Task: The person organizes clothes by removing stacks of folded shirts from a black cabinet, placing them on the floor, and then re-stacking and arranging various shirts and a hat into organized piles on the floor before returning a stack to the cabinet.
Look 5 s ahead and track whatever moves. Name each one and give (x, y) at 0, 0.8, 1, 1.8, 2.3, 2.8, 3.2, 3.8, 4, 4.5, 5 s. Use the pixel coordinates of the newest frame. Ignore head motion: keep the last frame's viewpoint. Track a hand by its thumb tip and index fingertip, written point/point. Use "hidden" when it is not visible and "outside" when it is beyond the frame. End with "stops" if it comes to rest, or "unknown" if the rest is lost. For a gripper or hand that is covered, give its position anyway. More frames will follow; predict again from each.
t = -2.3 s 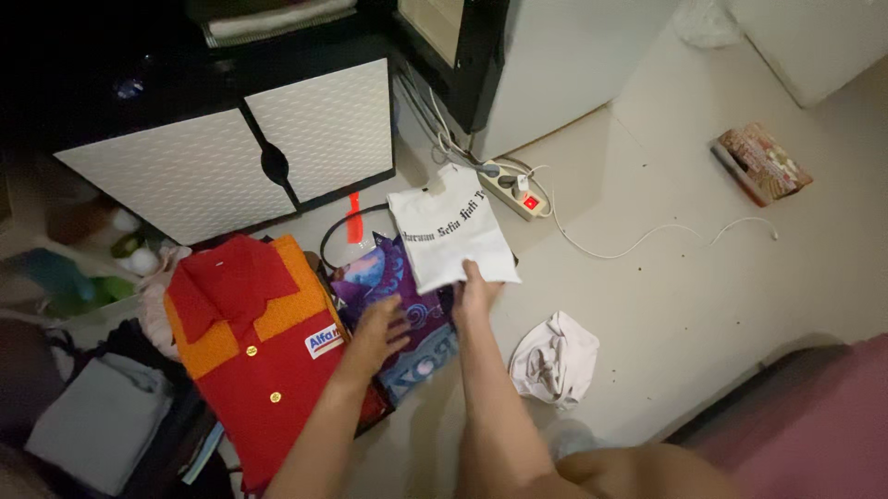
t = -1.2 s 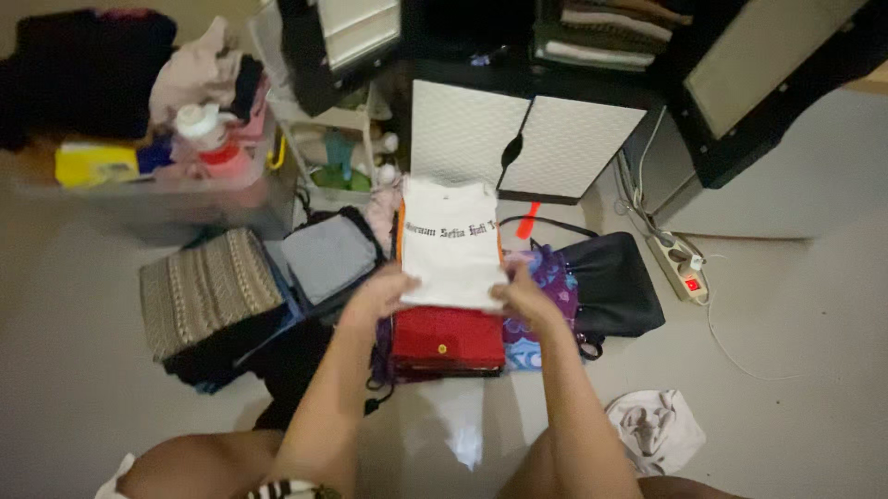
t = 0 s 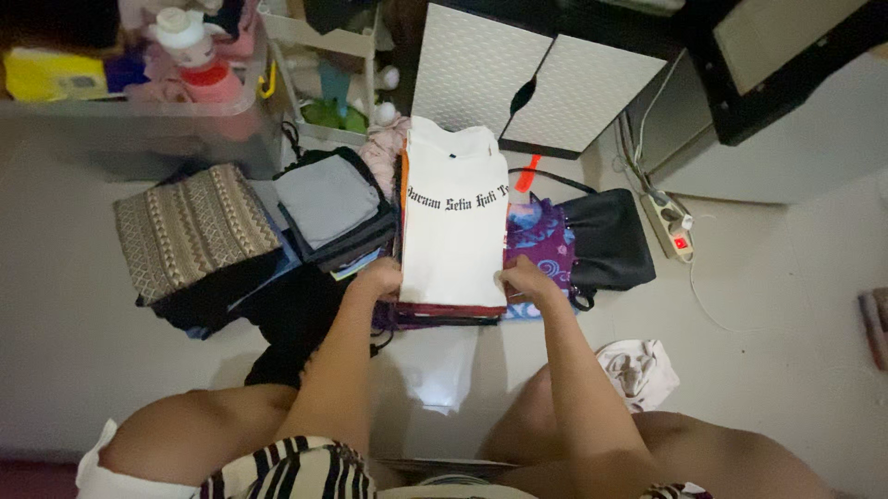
left hand: (406, 292)/(402, 287) (405, 300)/(405, 303) (403, 303)/(402, 308) (404, 307)/(402, 303) (398, 308)/(394, 308) (387, 262)/(387, 271) (416, 236)/(388, 235) (420, 235)/(395, 238) (429, 242)/(394, 238) (429, 246)/(396, 238) (323, 129)/(317, 124)
right hand: (495, 278)/(499, 273) (499, 285)/(506, 263) (496, 286)/(506, 262) (504, 305)/(504, 302) (515, 277)/(522, 260) (428, 274)/(437, 233) (437, 229)/(461, 195) (412, 217)/(423, 178) (413, 214)/(426, 173) (427, 233)/(441, 196) (383, 241)/(391, 201)

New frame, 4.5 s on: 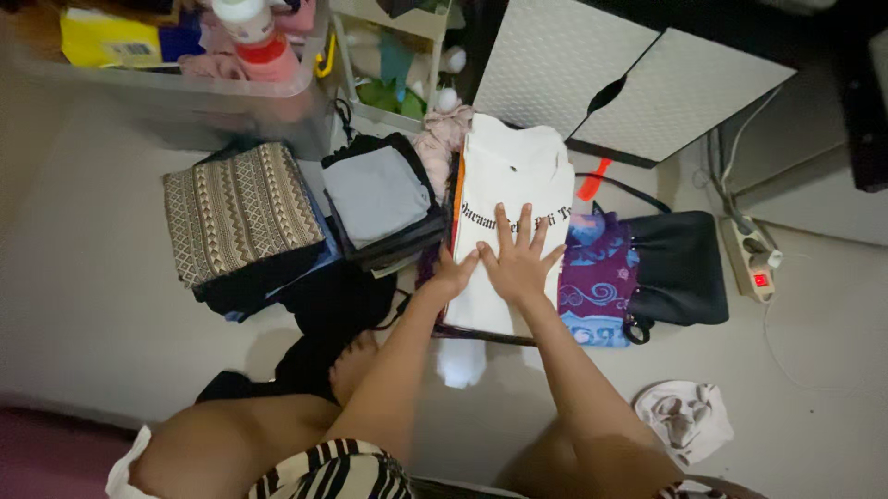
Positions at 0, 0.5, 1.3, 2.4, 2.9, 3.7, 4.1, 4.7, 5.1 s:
left hand: (478, 255)/(443, 239) (387, 124)/(379, 116) (210, 260)/(221, 263) (212, 270)/(236, 262) (246, 294)/(246, 299) (188, 277)/(196, 272) (269, 199)/(274, 187) (466, 278)/(438, 262) (430, 269)/(456, 282)
right hand: (480, 246)/(502, 208) (434, 250)/(448, 208) (244, 286)/(222, 224) (256, 273)/(257, 233) (273, 239)/(280, 205) (282, 287)/(252, 235) (412, 243)/(408, 223) (541, 273)/(548, 260) (560, 301)/(539, 305)

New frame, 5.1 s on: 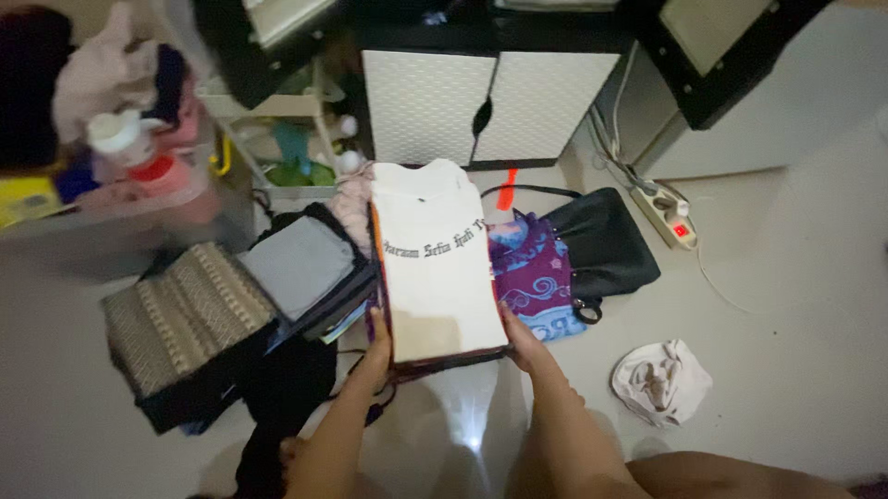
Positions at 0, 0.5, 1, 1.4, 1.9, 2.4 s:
white T-shirt with black lettering: (436, 263) (443, 262) (445, 247) (443, 252) (438, 260) (458, 249)
stack of folded shirts with red and orange polo: (444, 359) (453, 355) (452, 274) (443, 256) (438, 264) (456, 252)
left hand: (375, 309)/(406, 315) (376, 306)/(408, 315) (379, 288)/(417, 296) (377, 286)/(406, 294) (395, 295)/(401, 300) (414, 257)/(421, 260)
right hand: (505, 302)/(490, 312) (503, 303)/(481, 318) (506, 286)/(480, 301) (500, 268)/(474, 294) (493, 280)/(477, 304) (518, 276)/(493, 294)

